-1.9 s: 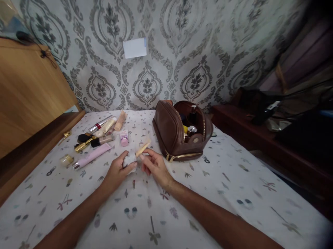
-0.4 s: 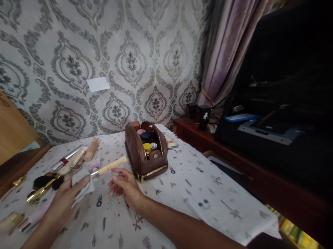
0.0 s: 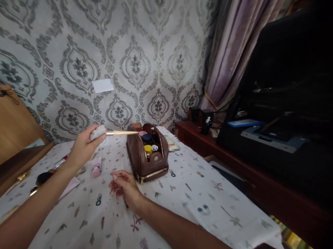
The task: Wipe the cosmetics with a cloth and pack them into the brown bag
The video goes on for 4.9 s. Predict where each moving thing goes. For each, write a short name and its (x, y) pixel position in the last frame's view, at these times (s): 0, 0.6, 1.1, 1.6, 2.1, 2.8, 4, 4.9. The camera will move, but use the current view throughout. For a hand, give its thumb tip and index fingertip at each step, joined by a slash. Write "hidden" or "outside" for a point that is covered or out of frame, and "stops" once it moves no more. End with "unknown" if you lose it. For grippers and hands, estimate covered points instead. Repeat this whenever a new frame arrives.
beige cosmetic tube: (122, 133) (144, 128) hidden hidden hidden hidden hidden hidden
white wipe cloth: (98, 133) (137, 120) (145, 123) (147, 127) (148, 126) (142, 126) (147, 130) (98, 162)
left hand: (108, 134)/(106, 132) (137, 124)/(139, 121) (143, 128)/(146, 126) (146, 131)/(148, 128) (147, 130)/(150, 126) (138, 129)/(146, 123) (145, 132)/(152, 127) (101, 162)/(102, 160)
right hand: (112, 175)/(112, 176) (112, 174)/(110, 177) (113, 173)/(110, 176) (112, 175)/(110, 177) (112, 176)/(110, 178) (112, 176)/(109, 179) (111, 178)/(111, 182) (107, 178)/(106, 177)

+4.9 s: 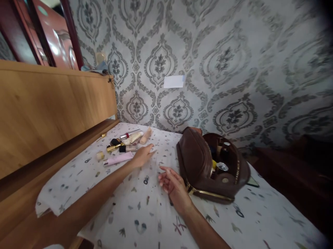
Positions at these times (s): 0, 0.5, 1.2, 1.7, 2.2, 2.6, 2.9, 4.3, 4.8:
white wipe cloth: (152, 150) (105, 131) hidden hidden hidden hidden hidden hidden hidden
left hand: (155, 151)/(155, 150) (111, 130)/(109, 132) (115, 143)/(121, 141) (127, 144)/(127, 143) (120, 150)/(125, 147) (123, 140)/(122, 139) (124, 139)/(124, 136) unknown

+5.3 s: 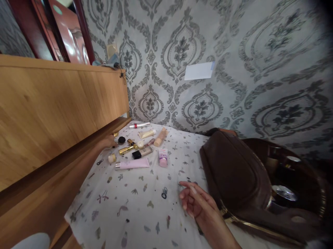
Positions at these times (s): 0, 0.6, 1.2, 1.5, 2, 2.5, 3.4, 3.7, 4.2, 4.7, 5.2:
white wipe cloth: hidden (129, 148) (158, 172) (169, 178) (168, 183) (176, 194) (170, 195) (172, 202) (175, 213) (168, 199) (175, 195)
white tube with black cap: hidden (143, 144) (193, 190) (189, 186) (179, 189) (180, 185) (175, 182) (177, 188) (177, 186) (175, 202) (177, 197)
left hand: (121, 141)/(119, 138) (134, 152)/(134, 148) (163, 161)/(161, 156) (175, 180)/(170, 171) (174, 175)/(174, 173) (183, 185)/(182, 184) (176, 176)/(175, 176) (181, 181)/(178, 181) (185, 188)/(179, 185) (183, 200)/(177, 205) (182, 205)/(177, 201)
right hand: (189, 186)/(180, 184) (190, 190)/(180, 186) (197, 189)/(190, 183) (194, 189)/(186, 180) (179, 195)/(177, 192) (181, 194)/(180, 197) (179, 195)/(177, 188) (177, 200)/(179, 196) (173, 203)/(177, 197) (190, 191)/(185, 188) (185, 195)/(186, 200)

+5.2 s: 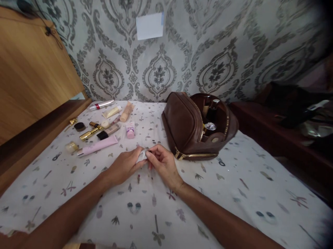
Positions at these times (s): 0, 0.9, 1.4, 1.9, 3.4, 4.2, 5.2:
white wipe cloth: (141, 156) (134, 150) (124, 142) (131, 150) (135, 162) stops
white tube with black cap: (142, 157) (144, 150) (139, 147) (136, 146) (149, 151) (154, 146) (156, 146)
left hand: (147, 161)/(143, 160) (141, 153)/(133, 155) (124, 133)/(125, 140) (130, 139)/(135, 139) (144, 147)/(142, 158) (134, 139)/(139, 146) (140, 149)/(140, 144)
right hand: (146, 152)/(149, 156) (150, 146)/(153, 149) (151, 147)/(154, 150) (145, 161)/(143, 163) (152, 145)/(153, 148) (158, 140)/(160, 147) (165, 138)/(162, 147)

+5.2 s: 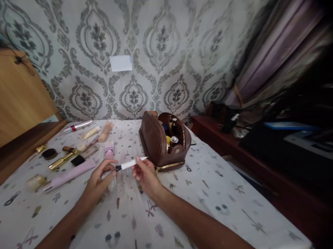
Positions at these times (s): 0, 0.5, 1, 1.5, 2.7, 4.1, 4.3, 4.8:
white wipe cloth: (111, 181) (113, 176) (118, 131) (154, 125) hidden hidden (132, 167) (120, 172)
white tube with black cap: (131, 163) (129, 161) (145, 129) (169, 123) hidden hidden hidden hidden
left hand: (116, 169)/(117, 163) (116, 163)/(114, 161) (131, 125)/(128, 124) (160, 116)/(160, 115) (177, 127)/(178, 124) (136, 152)/(137, 155) (132, 167)/(135, 159) (117, 161)/(114, 171)
right hand: (137, 156)/(137, 163) (139, 155)/(135, 161) (141, 153)/(134, 160) (141, 154)/(132, 160) (139, 154)/(133, 163) (135, 160)/(134, 165) (133, 161)/(131, 165) (124, 167)/(127, 171)

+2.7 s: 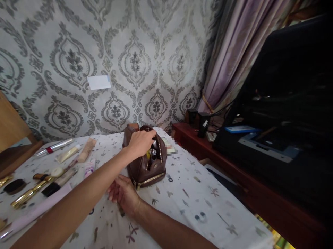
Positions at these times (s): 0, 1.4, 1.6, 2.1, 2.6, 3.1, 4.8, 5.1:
white wipe cloth: hidden hidden (108, 189) (95, 197) (91, 189) (91, 188) hidden hidden
left hand: (152, 140)/(153, 137) (111, 172)/(115, 174) (108, 189)/(113, 178) (92, 184)/(89, 197) (84, 181)/(80, 186) (85, 182)/(89, 185) (20, 172)/(21, 173) (21, 178)/(29, 174)
right hand: (115, 173)/(111, 183) (111, 181)/(112, 185) (108, 182)/(108, 187) (98, 191)/(103, 194) (97, 190)/(101, 193) (96, 192)/(100, 196) (70, 225)/(72, 234) (66, 227)/(69, 236)

